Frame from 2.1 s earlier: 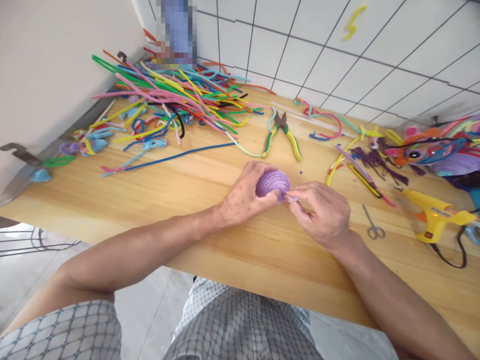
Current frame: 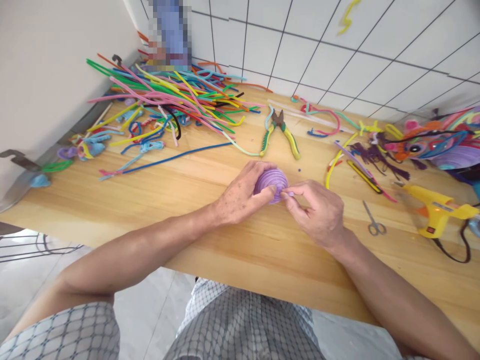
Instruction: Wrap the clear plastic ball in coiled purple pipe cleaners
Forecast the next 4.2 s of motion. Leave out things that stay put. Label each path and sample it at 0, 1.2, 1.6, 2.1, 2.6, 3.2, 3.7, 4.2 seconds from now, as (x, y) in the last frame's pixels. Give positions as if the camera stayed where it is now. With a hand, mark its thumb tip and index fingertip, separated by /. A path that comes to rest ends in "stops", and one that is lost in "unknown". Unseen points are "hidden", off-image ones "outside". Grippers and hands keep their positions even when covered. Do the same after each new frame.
left hand: (275, 189)/(278, 171) (277, 184)/(270, 167) (279, 189)/(270, 168) (270, 167)/(268, 165) (276, 176)/(268, 170) (275, 176)/(269, 171) unknown
right hand: (284, 193)/(281, 196) (284, 193)/(281, 195) (284, 193)/(281, 196) (292, 197)/(298, 173) (266, 202)/(284, 171) (266, 200)/(281, 169) unknown

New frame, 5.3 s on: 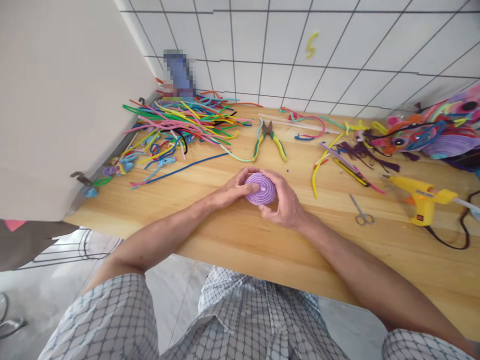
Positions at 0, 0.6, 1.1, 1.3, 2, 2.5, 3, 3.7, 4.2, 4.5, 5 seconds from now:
purple pipe cleaner wrapped ball: (260, 189) (256, 183) (259, 185) (259, 186) (249, 173) (247, 174) (248, 173) (251, 176) (258, 188) stops
green and yellow pliers: (268, 136) (268, 136) (268, 136) (268, 136) (268, 135) (295, 137) (265, 142) stops
left hand: (259, 188)/(260, 174) (255, 179)/(255, 171) (258, 181)/(257, 173) (258, 184)/(258, 175) (247, 169)/(247, 163) (244, 169)/(243, 164) (245, 169)/(242, 163) (249, 172)/(246, 166) (262, 190)/(257, 177) (253, 182)/(251, 173) (254, 186)/(252, 175)
right hand: (259, 205)/(261, 173) (340, 198)/(338, 188) (366, 191)/(363, 188) (339, 181)/(336, 178) (276, 141)/(278, 142) (307, 145)/(304, 144) (261, 151)/(267, 143) (350, 226)/(343, 224) (285, 233)/(283, 233) (256, 235)/(259, 236) (262, 234)/(261, 237)

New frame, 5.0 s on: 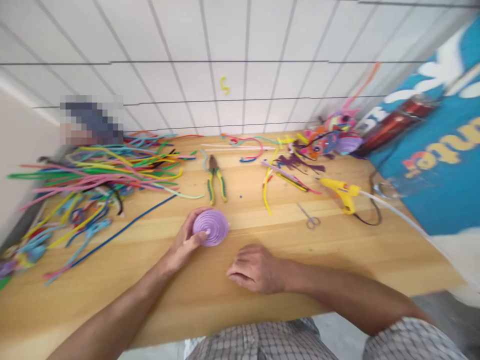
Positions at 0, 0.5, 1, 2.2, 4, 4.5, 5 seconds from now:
purple pipe cleaner wrapped ball: (211, 227) (213, 227) (212, 228) hidden (197, 199) (203, 203) (203, 204)
green and yellow pliers: (215, 175) (215, 175) (215, 175) (215, 175) (212, 169) (232, 178) (260, 191)
left hand: (206, 230)/(207, 212) (210, 234)/(211, 203) (212, 233)/(215, 208) unknown
right hand: (227, 279)/(229, 279) (231, 267)/(231, 273) (233, 263)/(233, 267) (221, 262)/(221, 263) (216, 184)/(224, 177) unknown

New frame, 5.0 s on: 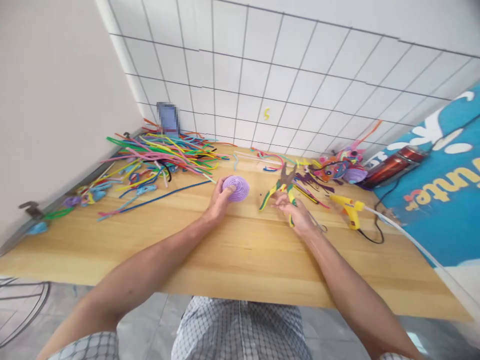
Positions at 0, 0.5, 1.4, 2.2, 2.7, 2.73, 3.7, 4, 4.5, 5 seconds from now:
purple pipe cleaner wrapped ball: (235, 188) (249, 210) (239, 196) (235, 192) (230, 169) (230, 167) (262, 158) (265, 161) (266, 163) (268, 164)
green and yellow pliers: (283, 185) (265, 195) (279, 193) (281, 195) (272, 192) (272, 190) (289, 170) (289, 170) (285, 172) (285, 176)
left hand: (234, 185)/(232, 180) (246, 202)/(254, 202) (239, 191)/(235, 185) (236, 189)/(230, 184) (230, 166)/(220, 160) (232, 164)/(221, 157) (271, 162)/(256, 146) (274, 166)/(260, 147) (270, 172)/(264, 146) (270, 174)/(268, 148)
right hand: (279, 206)/(277, 205) (263, 217)/(263, 214) (271, 214)/(269, 204) (280, 207)/(283, 186) (280, 203)/(285, 182) (281, 201)/(287, 181) (288, 177)/(301, 155) (287, 176)/(302, 154) (287, 177)/(299, 154) (289, 179)/(292, 163)

